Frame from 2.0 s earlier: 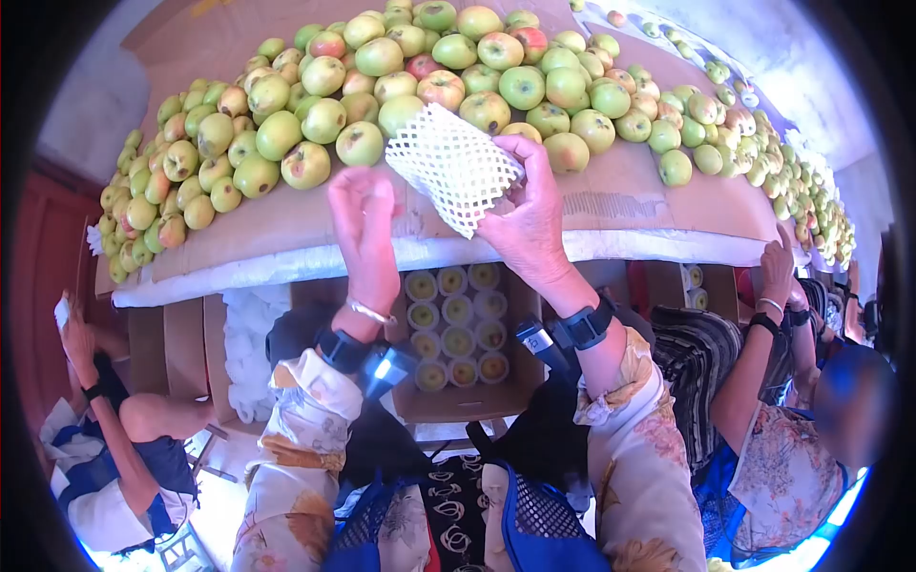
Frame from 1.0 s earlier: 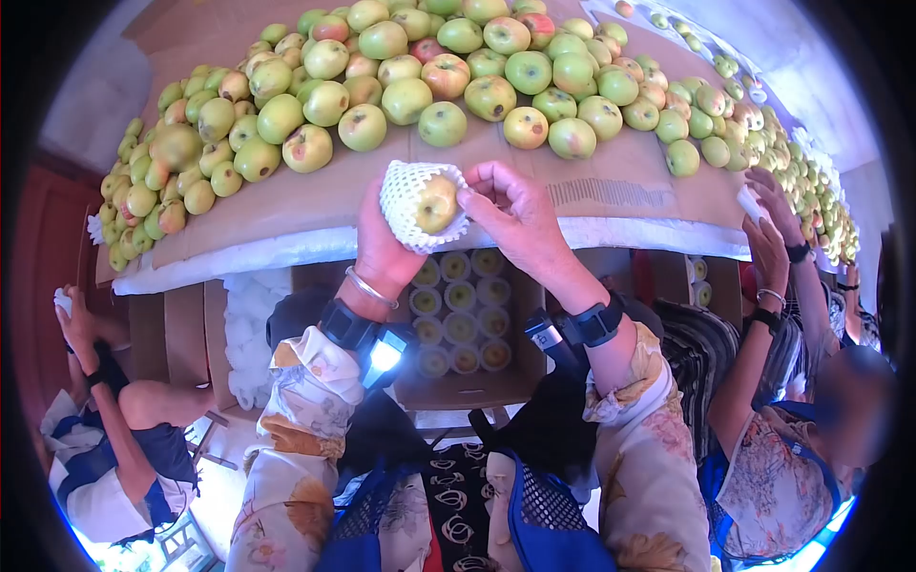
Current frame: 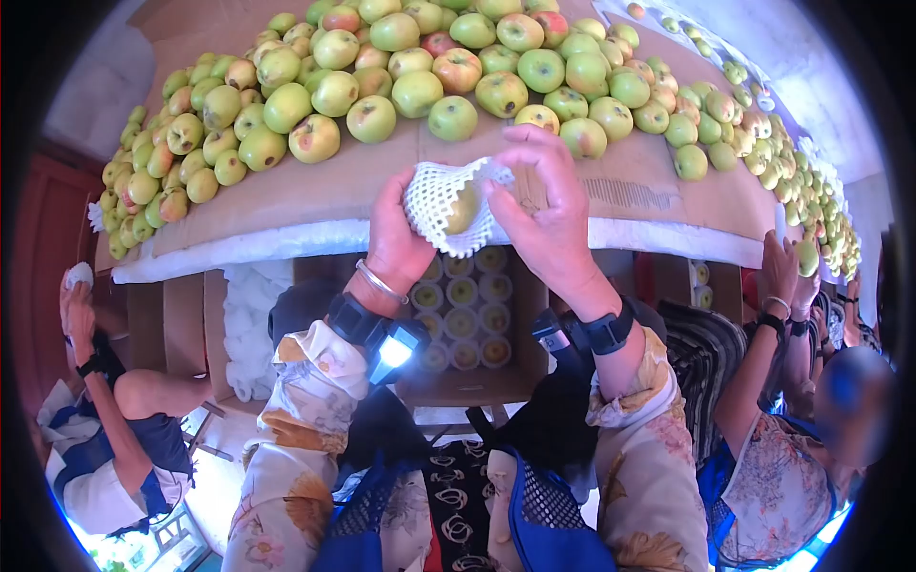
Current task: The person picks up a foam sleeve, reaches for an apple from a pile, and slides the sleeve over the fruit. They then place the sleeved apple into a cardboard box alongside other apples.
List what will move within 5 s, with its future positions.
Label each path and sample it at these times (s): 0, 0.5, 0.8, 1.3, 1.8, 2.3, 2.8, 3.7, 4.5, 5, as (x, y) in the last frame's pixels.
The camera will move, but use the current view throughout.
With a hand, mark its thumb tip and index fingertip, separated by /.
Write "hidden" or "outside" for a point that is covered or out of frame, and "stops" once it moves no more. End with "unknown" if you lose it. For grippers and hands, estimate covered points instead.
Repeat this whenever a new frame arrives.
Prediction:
white foam net sleeve: (448, 206) (461, 205) (461, 202) (462, 204) (452, 197) (467, 213) (463, 206) (459, 201) (474, 212) (418, 185)
yellow-green apple: (448, 206) (455, 205) (452, 201) (451, 206) (442, 201) (460, 209) (449, 203) (450, 197) (471, 214) (424, 186)
left hand: (407, 166)/(445, 160) (407, 169)/(426, 161) (410, 164)/(429, 157) (412, 176)/(442, 165) (400, 172)/(452, 154) (416, 174)/(459, 161) (404, 166)/(437, 158) (409, 167)/(441, 153) (442, 173)/(457, 170) (376, 156)/(438, 136)
right hand: (487, 187)/(498, 166) (470, 228)/(495, 187) (470, 218)/(488, 180) (472, 217)/(476, 186) (448, 267)/(484, 148) (459, 255)/(468, 154) (481, 229)/(487, 189) (462, 229)/(490, 175) (479, 240)/(501, 201) (499, 189)/(494, 174)

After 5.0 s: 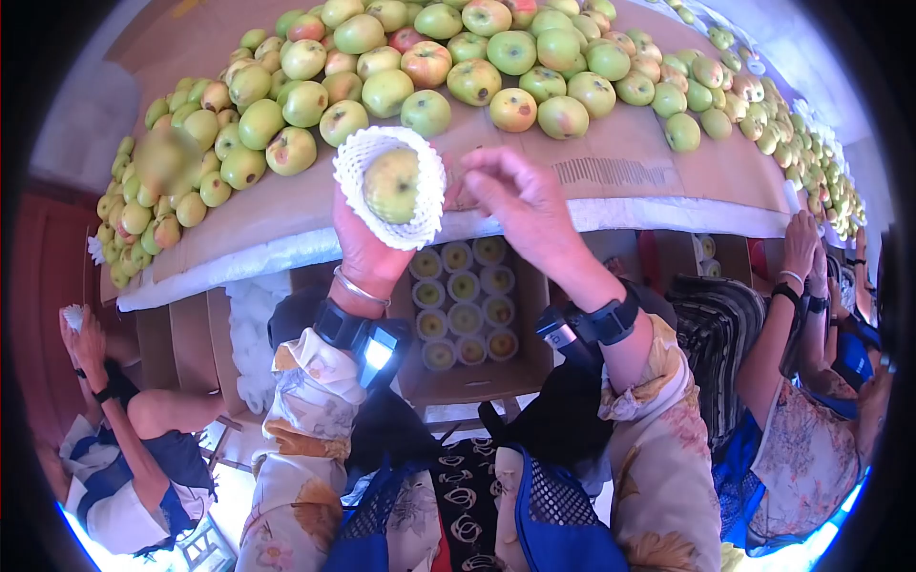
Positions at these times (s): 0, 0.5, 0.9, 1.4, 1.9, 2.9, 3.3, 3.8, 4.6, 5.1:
white foam net sleeve: (389, 186) (401, 190) (388, 181) (398, 173) (401, 181) (437, 183) (429, 195) (434, 195) (443, 198) (446, 224)
yellow-green apple: (395, 186) (406, 191) (394, 184) (398, 178) (401, 181) (421, 192) (415, 200) (423, 197) (437, 205) (450, 224)
left hand: (343, 163)/(405, 134) (353, 170)/(401, 146) (348, 168)/(397, 151) (350, 165)/(400, 143) (349, 169)/(399, 151) (362, 164)/(410, 144) (365, 170)/(407, 155) (375, 169)/(412, 161) (420, 178)/(428, 172) (435, 189)/(454, 184)
right hand: (470, 181)/(465, 165) (457, 172)/(443, 170) (448, 173)/(437, 170) (444, 189)/(443, 180) (441, 201)/(430, 179) (409, 238)/(420, 165) (401, 243)/(411, 174) (483, 196)/(473, 204) (434, 227)/(448, 155) (442, 235)/(441, 181)

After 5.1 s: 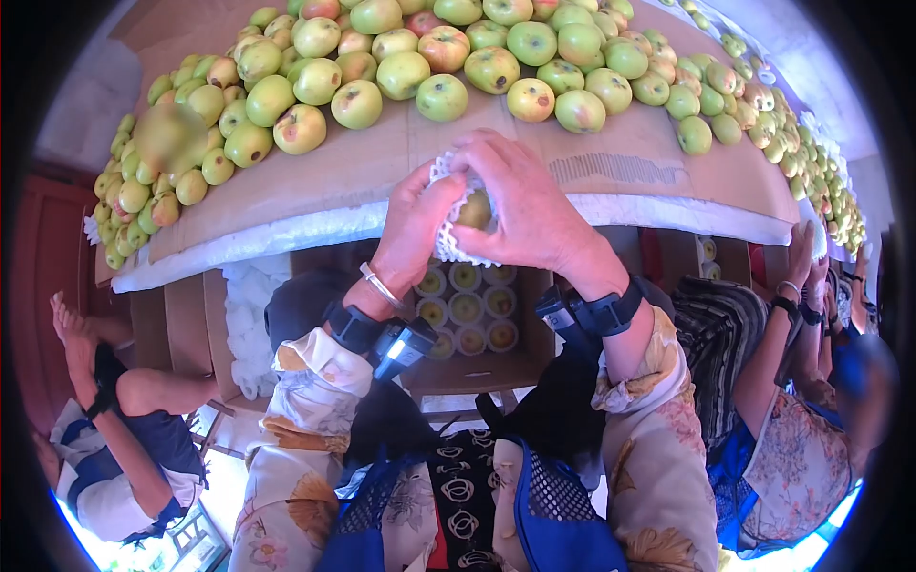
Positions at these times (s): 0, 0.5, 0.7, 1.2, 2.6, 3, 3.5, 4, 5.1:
white foam net sleeve: (464, 210) (430, 185) (426, 177) (442, 178) (453, 190) (460, 189) (463, 190) (465, 194) (422, 207)
yellow-green apple: (468, 210) (427, 173) (425, 166) (439, 167) (456, 193) (462, 189) (467, 192) (465, 195) (423, 204)
left hand: (454, 173)/(472, 170) (380, 147)/(434, 130) (376, 148)/(425, 136) (402, 146)/(423, 146) (435, 157)/(458, 149) (466, 179)/(464, 152) (461, 179)/(458, 156) (425, 158)/(471, 154) (392, 182)/(421, 165)
right hand: (460, 221)/(462, 165) (488, 177)/(481, 159) (484, 187)/(479, 159) (459, 208)/(469, 181) (439, 230)/(459, 120) (482, 148)/(459, 139) (495, 147)/(462, 141) (489, 148)/(459, 148) (449, 210)/(443, 202)

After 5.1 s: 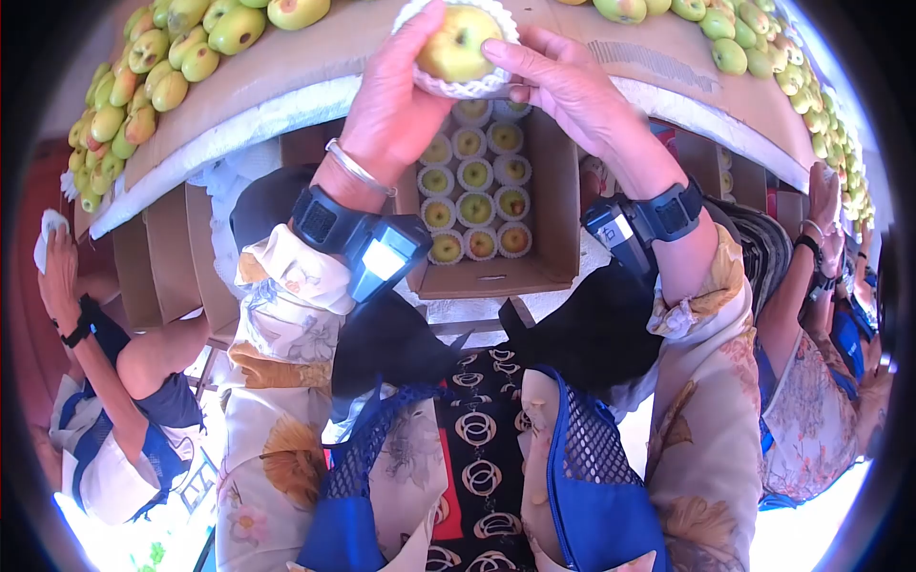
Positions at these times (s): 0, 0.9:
white foam net sleeve: (458, 47) (502, 149)
yellow-green apple: (459, 44) (494, 147)
left hand: (427, 8)/(458, 4) (502, 129)/(508, 86)
right hand: (494, 48)/(479, 52) (518, 111)/(519, 99)

